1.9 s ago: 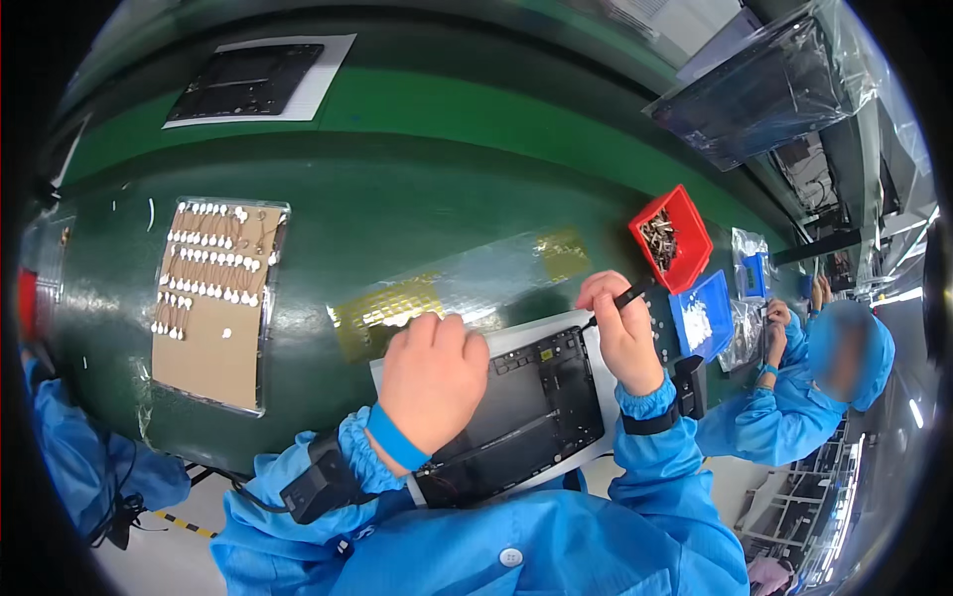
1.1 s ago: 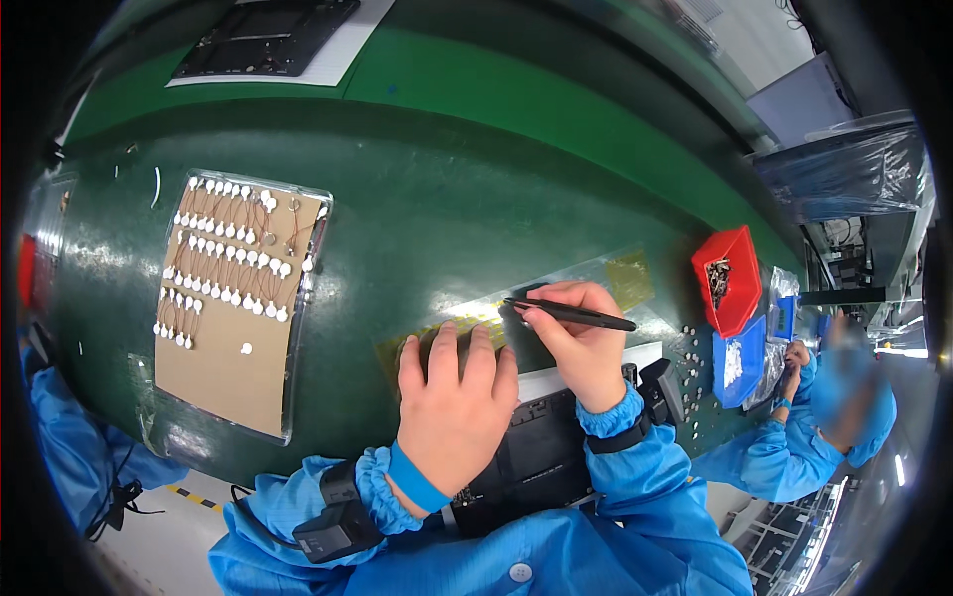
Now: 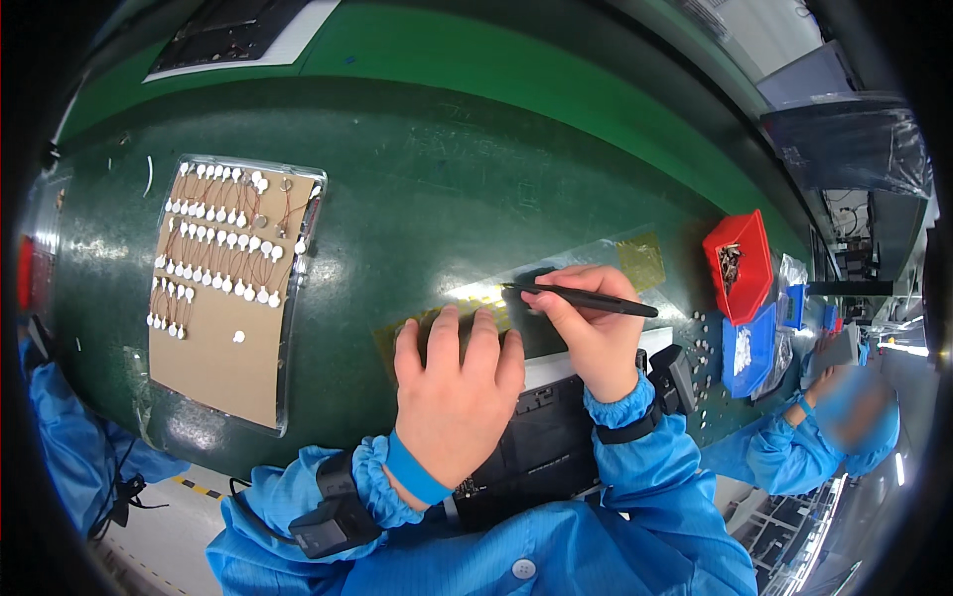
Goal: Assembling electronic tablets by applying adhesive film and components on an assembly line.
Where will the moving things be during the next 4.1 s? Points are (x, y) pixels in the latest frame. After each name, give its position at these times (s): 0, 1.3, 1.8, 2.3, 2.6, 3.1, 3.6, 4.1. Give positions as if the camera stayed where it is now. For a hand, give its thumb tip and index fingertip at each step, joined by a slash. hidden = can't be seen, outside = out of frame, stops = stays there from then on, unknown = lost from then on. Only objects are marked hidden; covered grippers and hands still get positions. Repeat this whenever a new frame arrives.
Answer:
black tweezers: (584, 298) (635, 384) (634, 384) (634, 384) (634, 386) (626, 389) (680, 399) (647, 388)
black tablet housing with white sheet: (529, 444) (548, 437) (548, 435) (550, 435) (550, 433) (538, 428) (540, 427) (557, 429)
left hand: (503, 385)/(509, 337) (535, 444)/(571, 389) (535, 442)/(571, 387) (538, 434)/(570, 387) (523, 398)/(547, 361) (517, 394)/(528, 368) (525, 378)/(529, 369) (527, 376)/(545, 343)
right hand: (540, 298)/(555, 285) (607, 382)/(621, 373) (605, 382)/(619, 373) (600, 383)/(615, 371) (600, 386)/(615, 374) (592, 386)/(608, 374) (658, 380)/(662, 369) (640, 390)/(651, 379)

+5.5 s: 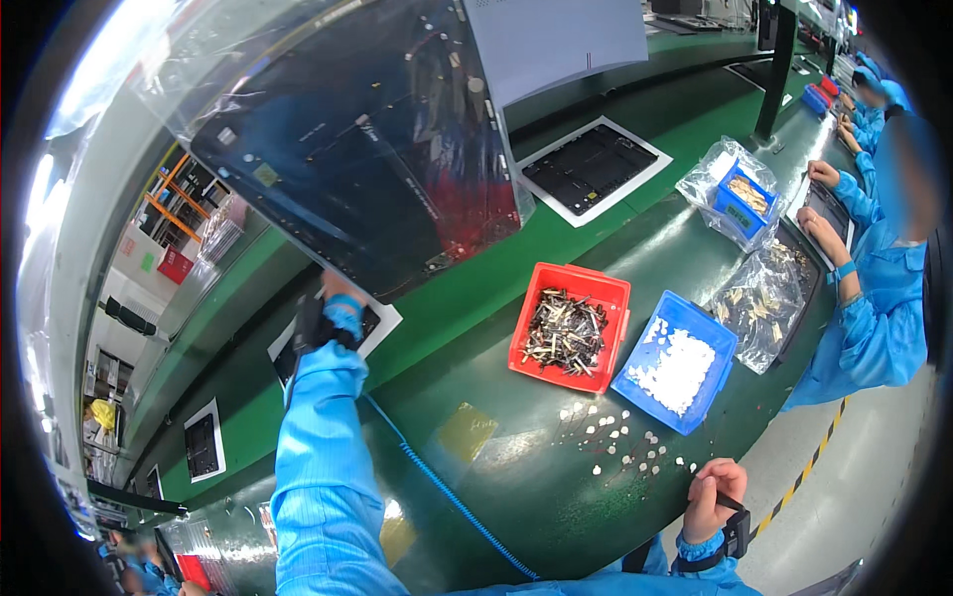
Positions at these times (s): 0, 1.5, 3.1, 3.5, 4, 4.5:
black tweezers: (724, 499) (708, 486) (569, 567) (554, 576) (562, 561) (565, 289)
black tablet housing with white sheet: (331, 337) (292, 353) stops
black tablet housing with white sheet: (590, 167) (441, 248) (487, 568) (486, 568) (474, 578) (474, 574)
left hand: (366, 270)/(359, 263) (352, 265)/(344, 259) (511, 478)/(499, 473) (515, 478)/(498, 476) (474, 510)/(456, 491) (445, 520)/(411, 489)
right hand: (707, 476)/(715, 470) (701, 473)/(701, 466) (557, 576)/(558, 570) (545, 583)/(550, 577) (550, 569)/(562, 558) (571, 312)/(578, 294)

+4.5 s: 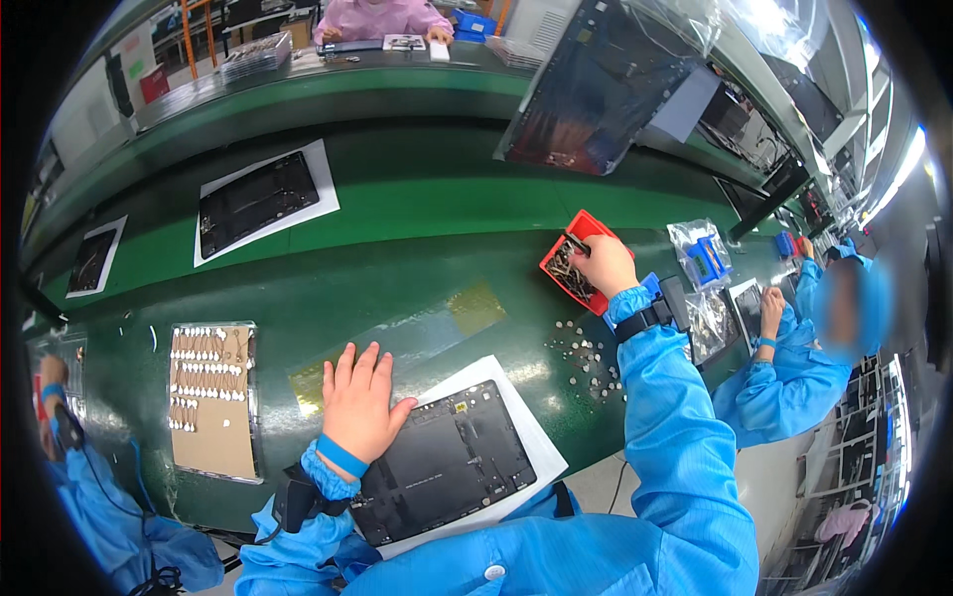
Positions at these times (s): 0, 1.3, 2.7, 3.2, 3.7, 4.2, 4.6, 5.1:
black tweezers: (576, 243) (516, 361) (428, 346) (427, 348) (425, 347) (497, 402) stops
left hand: (407, 403)/(385, 357) (430, 436)/(424, 397) (421, 439)/(402, 397) (421, 440)/(402, 398) (419, 440)/(401, 396) (434, 457)/(429, 414) (428, 455)/(430, 421) (414, 445)/(432, 414)
right hand: (575, 261)/(582, 251) (505, 384)/(506, 377) (406, 359)/(412, 345) (407, 360)/(412, 345) (409, 360)/(413, 345) (479, 411)/(491, 399) stops

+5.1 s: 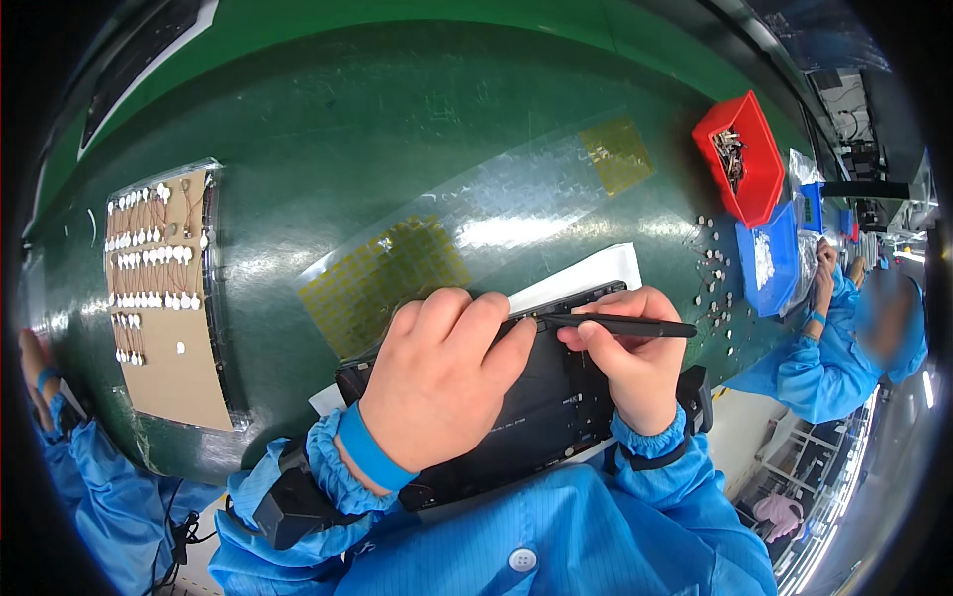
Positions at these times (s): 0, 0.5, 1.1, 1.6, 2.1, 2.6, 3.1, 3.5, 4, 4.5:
black tweezers: (616, 323) (612, 328) (614, 328) (644, 317) (657, 344) (716, 369) (695, 375) (690, 369) (682, 373) (720, 415)
black tablet housing with white sheet: (503, 399) (499, 398) (502, 396) (522, 405) (562, 428) (527, 20) outside outside outside (828, 71)
left hand: (484, 369)/(524, 326) (486, 353)/(498, 315) (467, 342)/(475, 315) (463, 341)/(472, 313) (472, 347)/(469, 327) (315, 11)/(331, 10) outside outside outside outside
right hand: (583, 328)/(603, 312) (577, 331)/(594, 316) (575, 332)/(594, 315) (637, 315)/(641, 301) (632, 332)/(638, 329) (737, 369)/(701, 337) (706, 372)/(664, 346) (702, 368)/(655, 340) (683, 371)/(644, 350) (707, 381)/(719, 375)

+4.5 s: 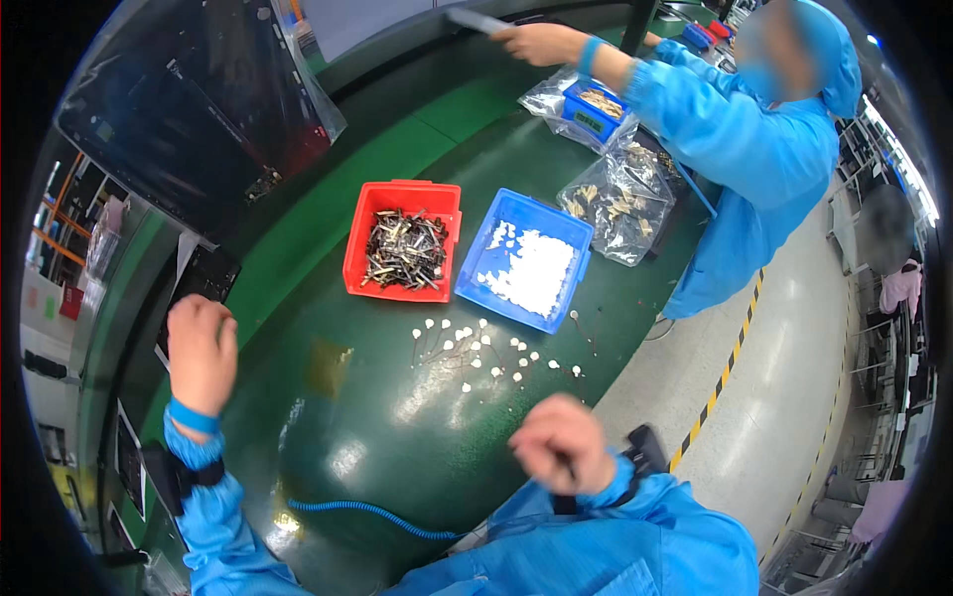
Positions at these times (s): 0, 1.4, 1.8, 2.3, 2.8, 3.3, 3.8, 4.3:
black tweezers: (563, 462) (563, 376) (622, 324) (617, 361) (586, 393) (579, 392) (586, 368) (614, 316)
left hand: (225, 325)/(221, 317) (560, 441)/(556, 400) (562, 439)/(556, 401) (560, 439)/(559, 405) (565, 439)/(568, 410) (561, 440)/(558, 410) (554, 439)/(553, 402) (553, 438)/(551, 406)
right hand: (521, 445)/(518, 438) (559, 370)/(561, 360) (591, 315)/(593, 312) (606, 361)/(597, 352) (577, 381)/(578, 372) (570, 380)/(575, 373) (575, 367)/(580, 359) (599, 322)/(590, 306)

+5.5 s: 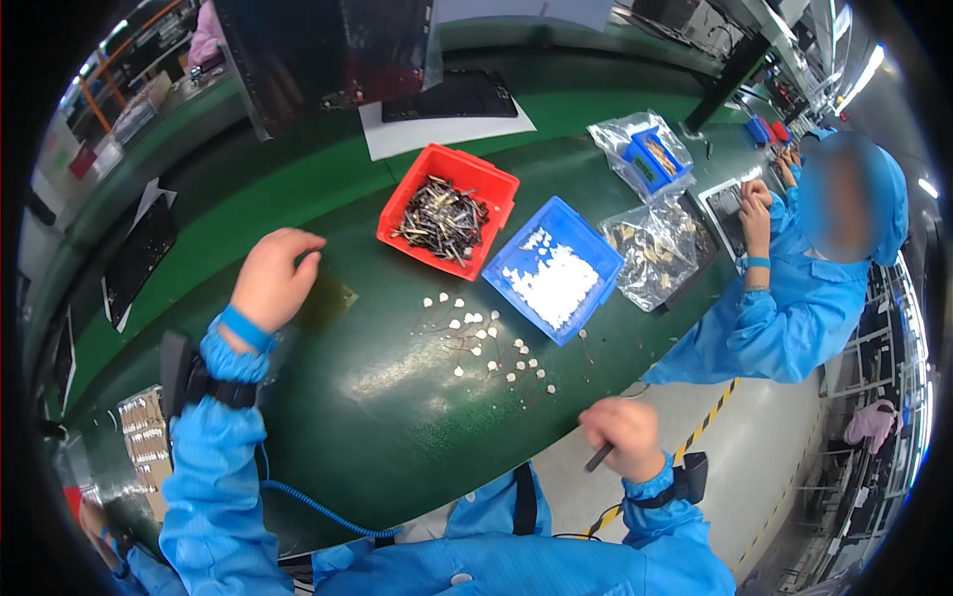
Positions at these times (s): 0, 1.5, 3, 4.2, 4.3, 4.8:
black tweezers: (600, 454) (565, 420) (595, 404) (564, 433) (544, 444) (428, 476)
black tablet housing with white sheet: (447, 101) (328, 160) (240, 191) (326, 490) (331, 479) (335, 471)
left hand: (311, 257)/(317, 242) (253, 178)/(247, 183) (178, 212)/(193, 212) (350, 380)/(351, 356) (365, 374)/(361, 354) (385, 357)/(369, 357)
right hand: (586, 430)/(582, 420) (557, 406)/(559, 398) (581, 397)/(580, 392) (517, 438)/(517, 429) (497, 449)/(497, 443) (418, 488)/(423, 477)

